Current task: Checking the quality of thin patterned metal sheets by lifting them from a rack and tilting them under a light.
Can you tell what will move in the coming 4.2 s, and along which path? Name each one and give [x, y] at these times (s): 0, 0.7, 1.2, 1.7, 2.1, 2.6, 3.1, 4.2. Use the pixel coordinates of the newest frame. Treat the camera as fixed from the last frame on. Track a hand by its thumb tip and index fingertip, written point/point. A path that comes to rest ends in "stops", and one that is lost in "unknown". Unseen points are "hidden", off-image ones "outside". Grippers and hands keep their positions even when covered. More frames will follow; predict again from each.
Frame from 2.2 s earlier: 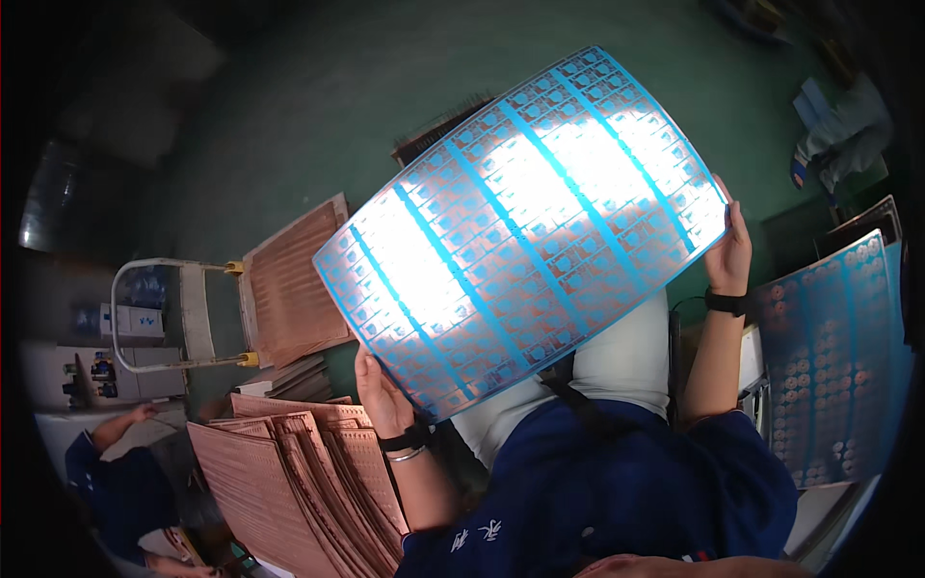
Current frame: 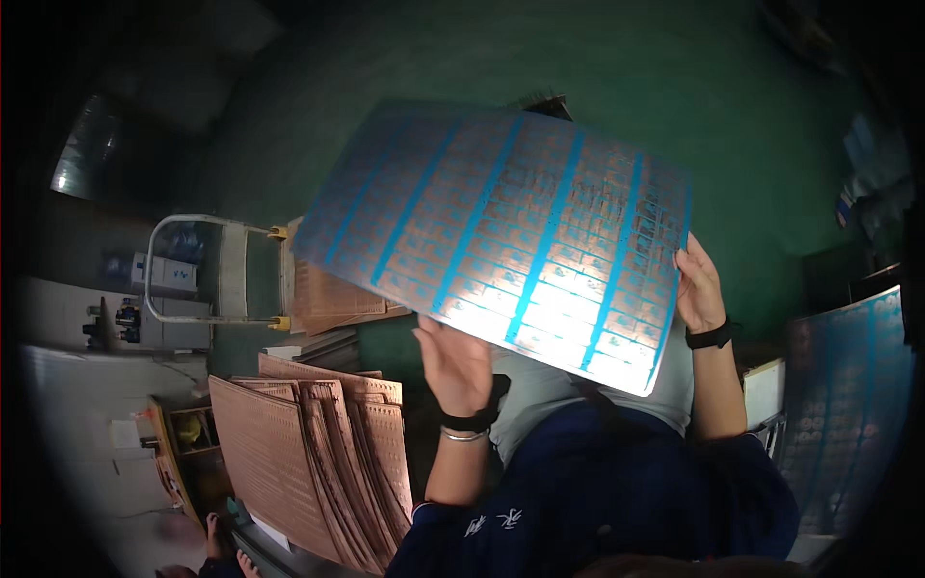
blue patterned copper sheet: [509, 238] [553, 238] [565, 253] [567, 220] [568, 186] [592, 236] [590, 274] [589, 255]
left hand: [417, 326]/[432, 287] [463, 341]/[474, 317] [462, 338]/[471, 317] [405, 336]/[442, 304] [489, 346]/[487, 320] [413, 342]/[418, 323] [387, 363]/[389, 345] [373, 359]/[378, 345]
right hand: [681, 249]/[668, 221] [692, 254]/[669, 228] [682, 263]/[659, 234] [678, 251]/[658, 221] [656, 271]/[642, 241] [814, 257]/[793, 230] [759, 247]/[731, 237] [755, 264]/[737, 241]

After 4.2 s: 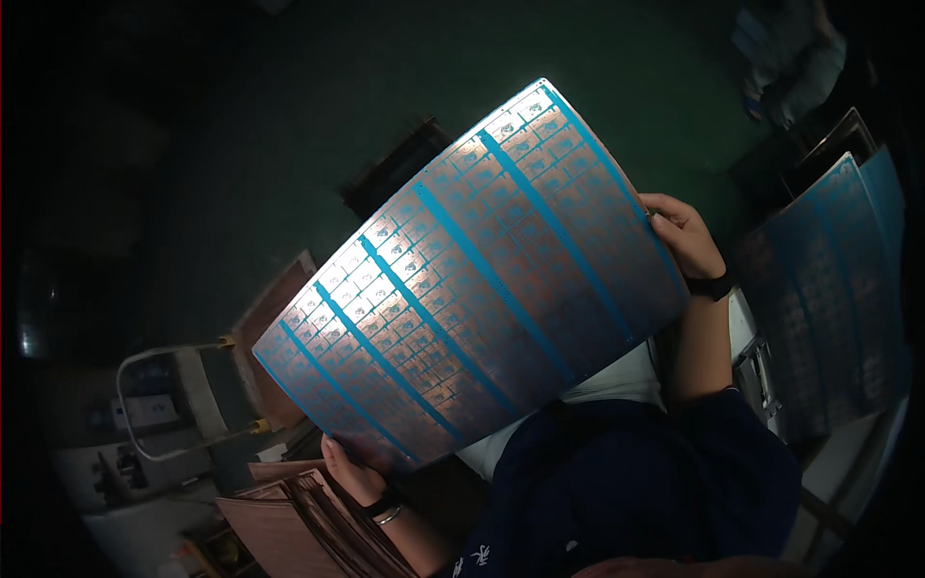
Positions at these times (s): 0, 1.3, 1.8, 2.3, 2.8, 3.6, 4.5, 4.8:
blue patterned copper sheet: [474, 282] [502, 303] [512, 293] [431, 172] [494, 118] [478, 144] [470, 168] hidden
left hand: [331, 441]/[332, 425] [353, 432]/[336, 413] [369, 414]/[376, 395] [430, 358]/[428, 337] [432, 366]/[430, 359] [417, 353]/[419, 346] stops
right hand: [656, 217]/[630, 200] [648, 176]/[635, 162] [633, 205]/[610, 192] [527, 268]/[516, 250] [551, 169]/[549, 150] [537, 182]/[533, 164] [519, 221]/[507, 206] [513, 224]/[515, 213]

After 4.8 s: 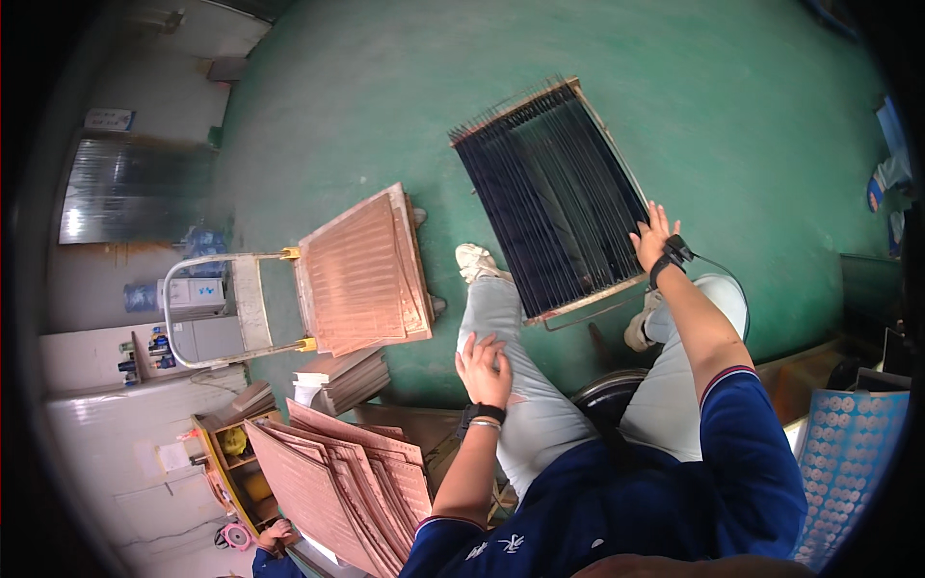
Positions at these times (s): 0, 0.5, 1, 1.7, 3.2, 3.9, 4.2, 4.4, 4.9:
blue patterned copper sheet: hidden [613, 150] [622, 213] [522, 241] [652, 189] [585, 216] [586, 239] [596, 244] [583, 261]
left hand: [498, 354]/[503, 347] [501, 350]/[505, 343] [500, 382]/[536, 358] [466, 464]/[486, 444] [456, 370]/[461, 354] [393, 379]/[403, 375] [387, 385]/[402, 384] stops
right hand: [636, 236]/[640, 224] [688, 213]/[687, 215] [786, 326]/[766, 335] [786, 233]/[748, 213] [878, 292]/[878, 285] [829, 315]/[831, 274] [818, 318]/[813, 266] [813, 321]/[806, 266] [804, 306]/[794, 263]

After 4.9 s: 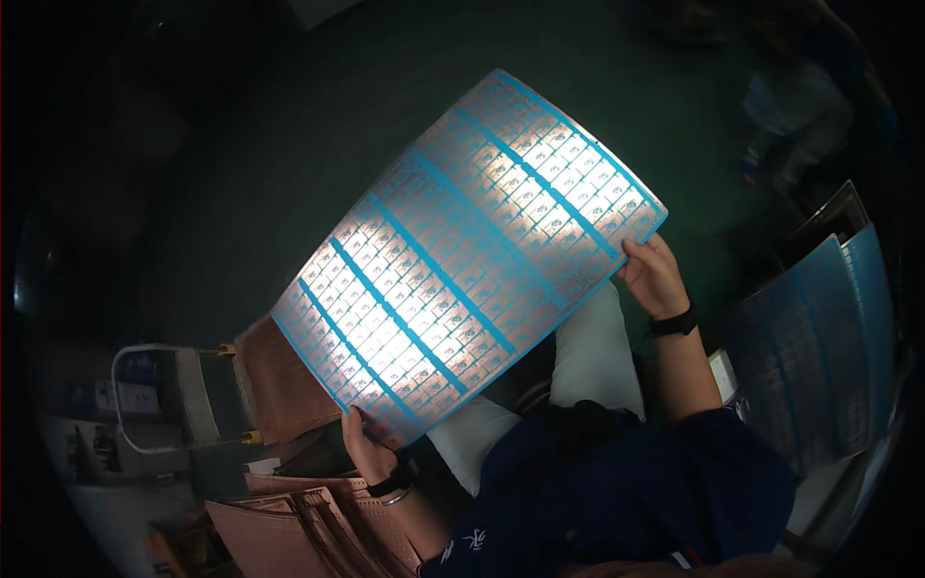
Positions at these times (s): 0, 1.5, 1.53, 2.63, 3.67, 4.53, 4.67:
blue patterned copper sheet: [465, 260] [490, 290] [492, 287] [465, 301] [470, 295] [471, 290] [463, 287]
left hand: [349, 407]/[358, 406] [391, 449]/[410, 439] [404, 458]/[422, 450] [479, 480]/[485, 482] [489, 503]/[491, 505] [354, 410]/[357, 403] [349, 411]/[347, 403]
right hand: [632, 239]/[615, 219] [662, 230]/[648, 227] [661, 228]/[648, 225] [627, 235]/[618, 235] [631, 237]/[619, 236] [640, 236]/[628, 223] [653, 227]/[644, 210]

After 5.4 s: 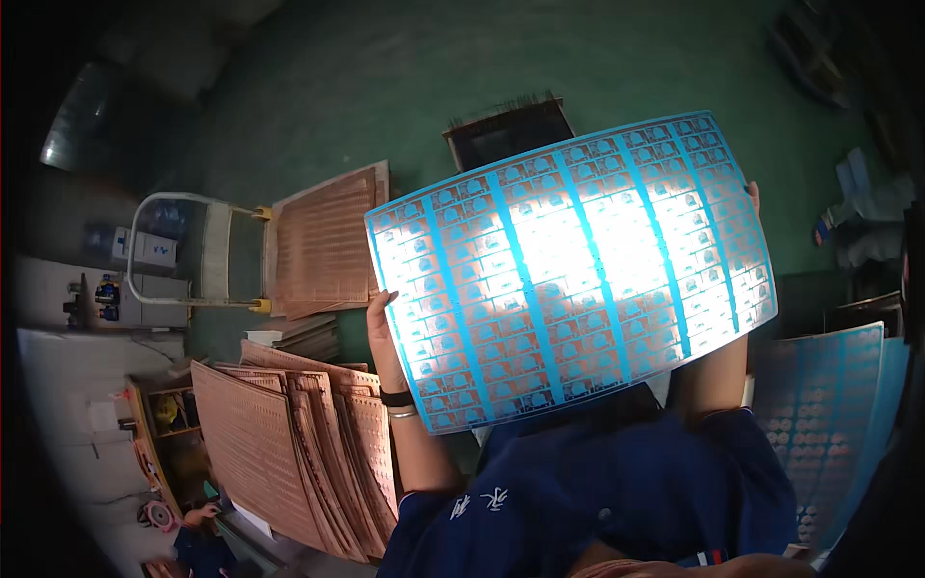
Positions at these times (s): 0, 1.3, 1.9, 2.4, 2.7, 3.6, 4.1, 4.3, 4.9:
blue patterned copper sheet: [571, 270] [514, 174] [672, 95] [611, 131] [588, 138] [576, 153] hidden hidden hidden
blue patterned copper sheet: hidden hidden hidden hidden hidden hidden [570, 171] [566, 170] [642, 138]
left hand: [408, 314]/[390, 292] [459, 285]/[452, 251] [502, 325]/[494, 305] [479, 287]/[475, 278] [474, 277]/[474, 271] [472, 282]/[472, 279] [475, 282]/[473, 279] [476, 281]/[474, 278] [489, 271]/[489, 267]
right hand: [749, 195]/[722, 170] [618, 228]/[599, 214] [710, 203]/[710, 196] [649, 193]/[656, 179] [629, 201]/[629, 184] [597, 212]/[591, 193] [591, 234]/[590, 223] [588, 229]/[587, 223] [743, 230]/[728, 217]

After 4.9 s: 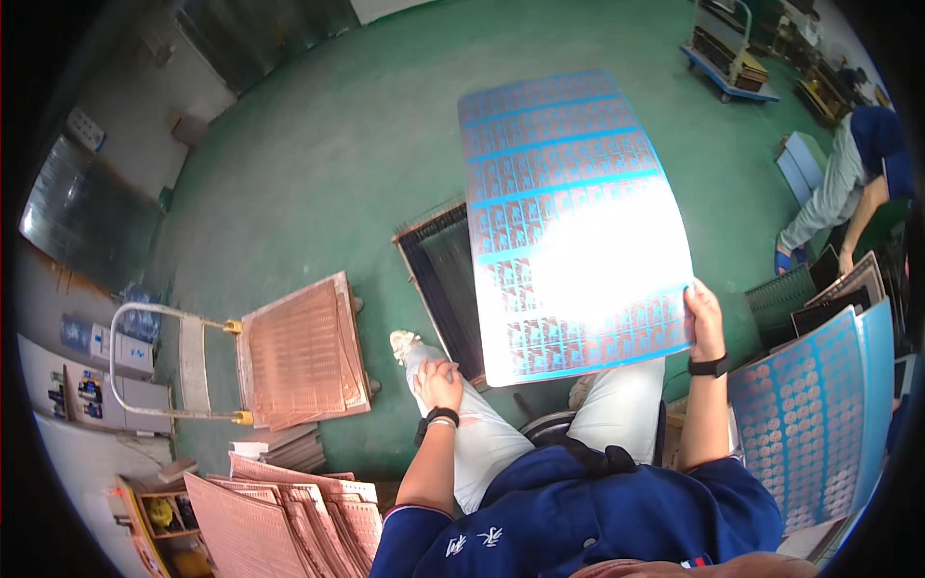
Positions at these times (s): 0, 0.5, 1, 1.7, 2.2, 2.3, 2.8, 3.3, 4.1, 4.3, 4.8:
blue patterned copper sheet: [574, 224] [534, 209] [538, 259] [506, 275] [519, 290] [519, 292] [525, 304] [532, 323] [563, 332] stops
left hand: [455, 372]/[455, 368] [511, 369]/[513, 340] [428, 397]/[433, 388] [377, 403]/[390, 406] [353, 410]/[366, 406] [348, 413]/[362, 409] [341, 414]/[357, 416] [353, 408]/[368, 398] [399, 416]/[404, 384] [401, 419]/[405, 387] [388, 422]/[398, 396]
right hand: [687, 285]/[671, 275] [597, 354]/[595, 313] [706, 281]/[695, 253] [725, 285]/[717, 254] [725, 290]/[704, 294] [725, 295]/[705, 302] [714, 300]/[697, 298] [702, 285]/[687, 276] [735, 290]/[728, 282] [738, 292]/[731, 284] [743, 292]/[737, 283]

